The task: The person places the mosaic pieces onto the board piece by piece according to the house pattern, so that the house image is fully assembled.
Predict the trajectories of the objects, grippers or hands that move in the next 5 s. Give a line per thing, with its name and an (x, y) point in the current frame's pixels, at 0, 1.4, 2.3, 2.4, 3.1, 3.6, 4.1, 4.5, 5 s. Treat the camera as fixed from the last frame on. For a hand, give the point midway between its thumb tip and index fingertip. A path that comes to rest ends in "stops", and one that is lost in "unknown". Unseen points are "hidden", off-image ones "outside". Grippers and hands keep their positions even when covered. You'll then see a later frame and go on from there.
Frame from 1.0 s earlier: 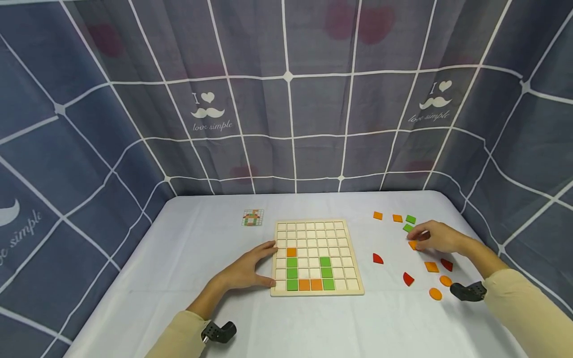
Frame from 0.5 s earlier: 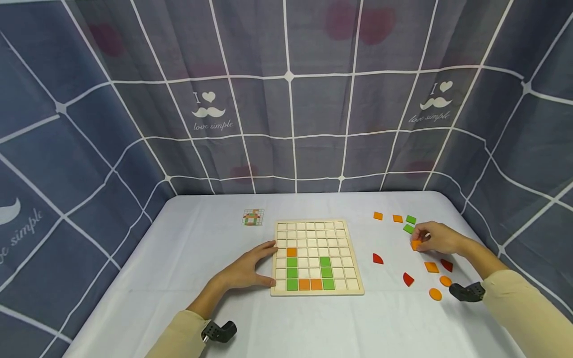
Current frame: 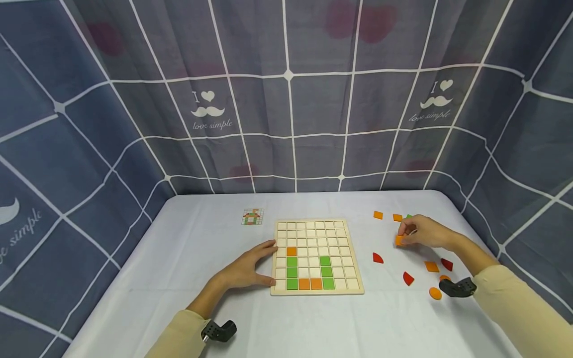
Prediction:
orange square tile: (398, 241) (325, 243) (304, 251) stops
right hand: (401, 243) (325, 244) (300, 253) (300, 253) (298, 252) (323, 245) (352, 244) (373, 245) (413, 260)

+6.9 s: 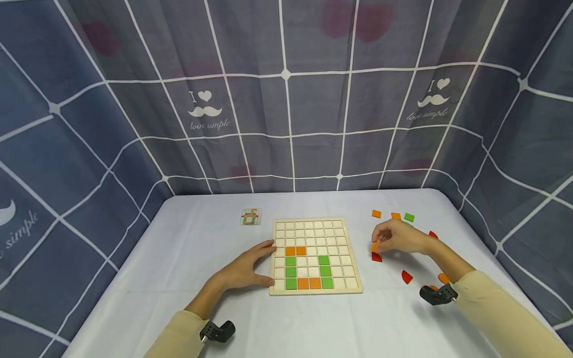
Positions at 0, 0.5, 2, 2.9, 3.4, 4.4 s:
orange square tile: (375, 247) (353, 245) (311, 249) stops
right hand: (375, 249) (353, 249) (307, 253) (315, 243) (343, 219) (375, 216)

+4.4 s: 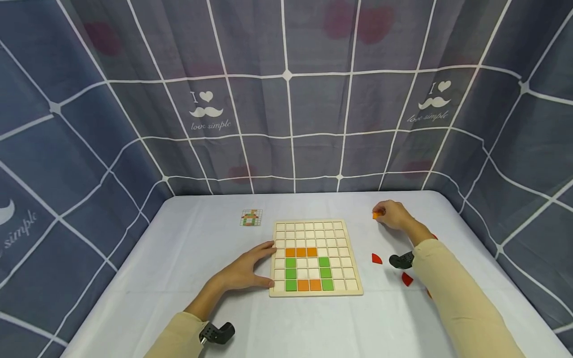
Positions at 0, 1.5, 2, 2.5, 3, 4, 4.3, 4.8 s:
orange square tile: (377, 215) (348, 232) (334, 240) (325, 249) stops
right hand: (376, 217) (349, 232) (333, 240) (323, 250) (322, 251) (320, 252) (323, 252) (341, 248)

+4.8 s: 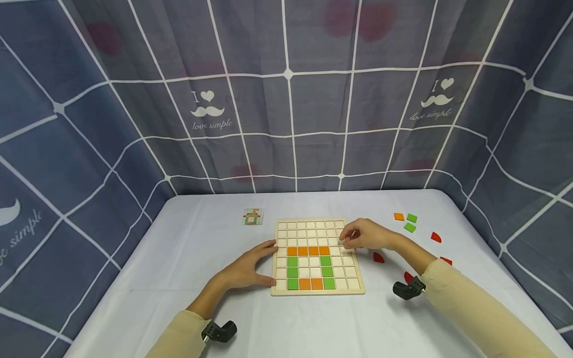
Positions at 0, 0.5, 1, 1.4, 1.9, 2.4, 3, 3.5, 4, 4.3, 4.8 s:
red quarter-circle tile: (378, 258) (378, 258) (378, 257) (378, 256) (365, 249) (347, 247) (335, 247) stops
right hand: (343, 247) (368, 251) (375, 262) (376, 262) (364, 254) (345, 253) (332, 254) (331, 256) (330, 254) (339, 253) (371, 256)

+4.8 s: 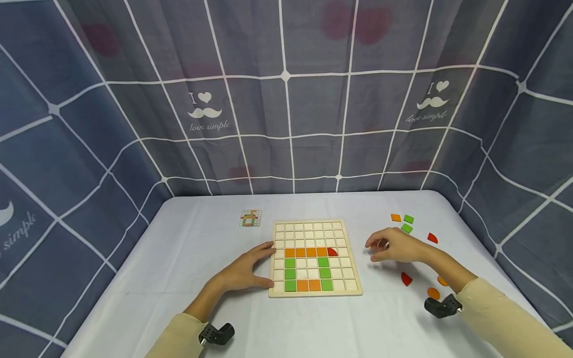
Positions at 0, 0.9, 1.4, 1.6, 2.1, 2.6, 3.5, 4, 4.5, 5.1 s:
red quarter-circle tile: (406, 279) (405, 278) (399, 273) (387, 263) (349, 251) (325, 250) (299, 249) (287, 251) (279, 253) (280, 253)
right hand: (368, 257) (404, 282) (399, 279) (388, 270) (348, 256) (324, 257) (296, 255) (283, 258) (276, 257) (276, 257)

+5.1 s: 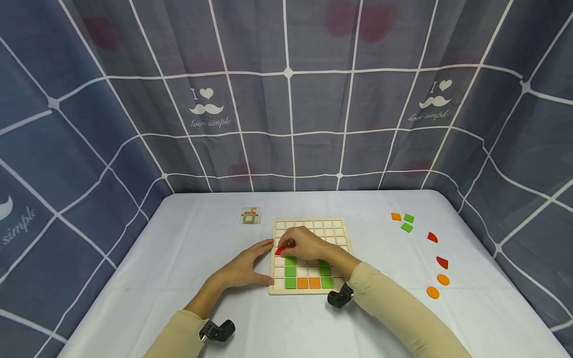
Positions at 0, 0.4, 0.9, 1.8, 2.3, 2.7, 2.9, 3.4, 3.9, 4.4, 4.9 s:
green square tile: (407, 228) (407, 228) (407, 228) (407, 228) (407, 228) (407, 228) (407, 228) (407, 227) (400, 224) (378, 222) (354, 223)
right hand: (276, 255) (279, 254) (297, 248) (344, 225) (371, 218) (400, 215) (409, 222) (405, 228) (399, 225) (378, 224) (354, 226)

